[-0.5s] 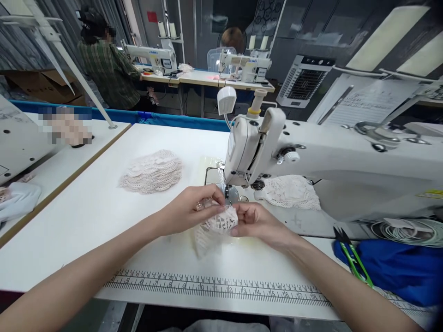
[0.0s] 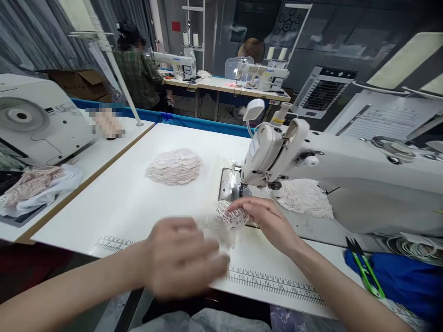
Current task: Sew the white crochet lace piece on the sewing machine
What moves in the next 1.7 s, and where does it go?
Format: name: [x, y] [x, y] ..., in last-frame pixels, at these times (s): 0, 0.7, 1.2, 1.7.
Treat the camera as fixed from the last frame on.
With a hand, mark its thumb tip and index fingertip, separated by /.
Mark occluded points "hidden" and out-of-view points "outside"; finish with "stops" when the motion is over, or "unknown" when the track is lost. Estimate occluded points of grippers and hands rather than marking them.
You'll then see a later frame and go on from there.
white crochet lace piece: [223, 223] [171, 155] [179, 162] [180, 166]
left hand: [226, 261]/[233, 251] [166, 141]/[168, 152] [171, 149]/[174, 144] [196, 175]/[208, 165]
right hand: [239, 207]/[229, 210] [194, 160]/[187, 141] unknown

